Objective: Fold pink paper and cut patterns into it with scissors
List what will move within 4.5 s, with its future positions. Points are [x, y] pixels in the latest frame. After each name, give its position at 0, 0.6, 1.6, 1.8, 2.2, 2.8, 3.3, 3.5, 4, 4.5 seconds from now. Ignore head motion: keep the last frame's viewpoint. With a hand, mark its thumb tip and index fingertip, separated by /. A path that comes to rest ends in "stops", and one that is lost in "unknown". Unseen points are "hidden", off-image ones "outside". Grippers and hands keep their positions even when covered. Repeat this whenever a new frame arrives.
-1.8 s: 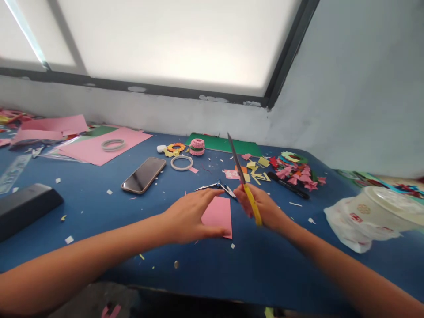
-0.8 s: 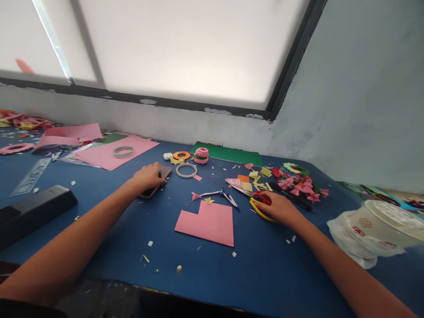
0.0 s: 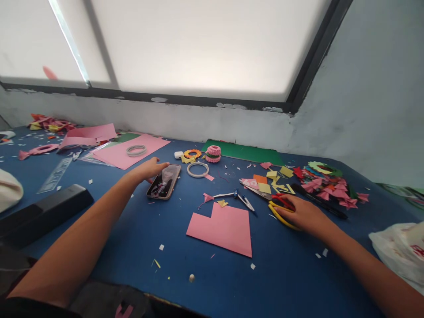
left hand: [170, 164]/[161, 160] [159, 172]/[162, 172] [161, 174]/[160, 176] [162, 170]/[162, 173] [163, 167]/[163, 169] [160, 168]/[163, 168] [161, 168]/[162, 169] [161, 171]/[162, 172] [174, 173]/[163, 173] [177, 179]/[165, 166]

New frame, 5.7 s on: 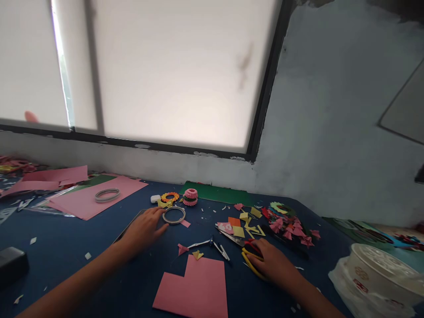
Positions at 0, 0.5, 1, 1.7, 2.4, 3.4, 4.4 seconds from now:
red and yellow handled scissors: [243, 246] [244, 245] [245, 246] [250, 255] stops
small folded pink paper piece: [182, 249] hidden hidden [185, 247] [185, 245] [196, 255] [206, 255]
small folded yellow paper piece: [197, 255] [197, 255] [202, 254] [211, 271] [211, 271] [210, 270] [214, 255]
left hand: [169, 225]/[167, 212] [191, 265]/[200, 263] [193, 259]/[205, 253] [187, 250]/[194, 246] [187, 251]/[193, 247] [197, 253]/[201, 253] [205, 259]/[209, 256]
right hand: [249, 253]/[249, 247] [249, 252]/[249, 245] [250, 252]/[251, 247] [266, 317]/[242, 290] unknown

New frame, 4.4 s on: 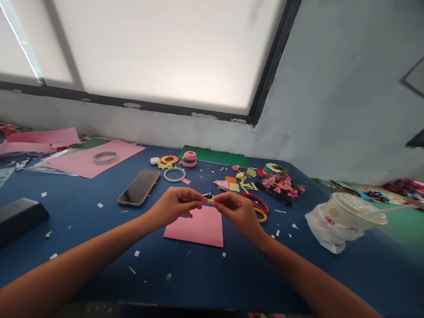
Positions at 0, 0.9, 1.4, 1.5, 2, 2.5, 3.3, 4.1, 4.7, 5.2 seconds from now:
small folded pink paper piece: [203, 201] [205, 207] [206, 206] [206, 207] [207, 205] [206, 205] [207, 208] [208, 207] [215, 229] [214, 231]
small folded yellow paper piece: [211, 201] [209, 207] hidden hidden hidden hidden hidden [211, 208] [218, 228] [219, 232]
left hand: [203, 204]/[206, 202] [205, 209]/[209, 208] [206, 207]/[209, 207] [206, 208]/[209, 207] [205, 207]/[210, 207] [205, 206]/[210, 205] [207, 209]/[212, 208] [205, 208]/[211, 209] [209, 230]/[214, 231] [211, 235]/[218, 229]
right hand: [214, 204]/[213, 202] [209, 208]/[211, 209] [208, 210]/[211, 210] [208, 209]/[211, 210] [209, 210]/[211, 210] [210, 209]/[214, 210] [211, 212]/[213, 211] [214, 214]/[209, 209] [220, 232]/[218, 231] [223, 234]/[221, 233]

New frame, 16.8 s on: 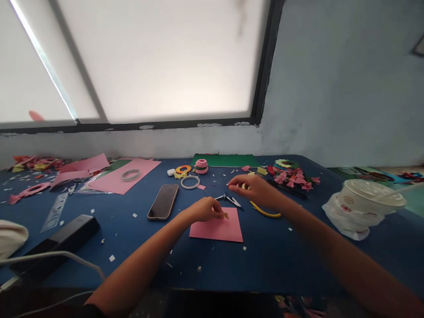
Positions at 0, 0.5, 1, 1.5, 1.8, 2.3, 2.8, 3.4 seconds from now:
notched pink paper sheet: [218, 225] [218, 225] [219, 228] [223, 228] [223, 223] [221, 220] [216, 213] [215, 214]
left hand: [224, 217]/[220, 216] [214, 207]/[211, 196] [218, 217]/[211, 212] [219, 211]/[220, 209] [217, 210]/[217, 209] [212, 213]/[217, 209] [213, 203]/[213, 205] [214, 203]/[216, 205]
right hand: [230, 190]/[229, 189] [222, 225]/[220, 208] [246, 195]/[249, 195] [229, 211]/[227, 209] [233, 195]/[232, 197] [236, 188]/[235, 183] [228, 183]/[230, 183] [228, 184]/[229, 181]

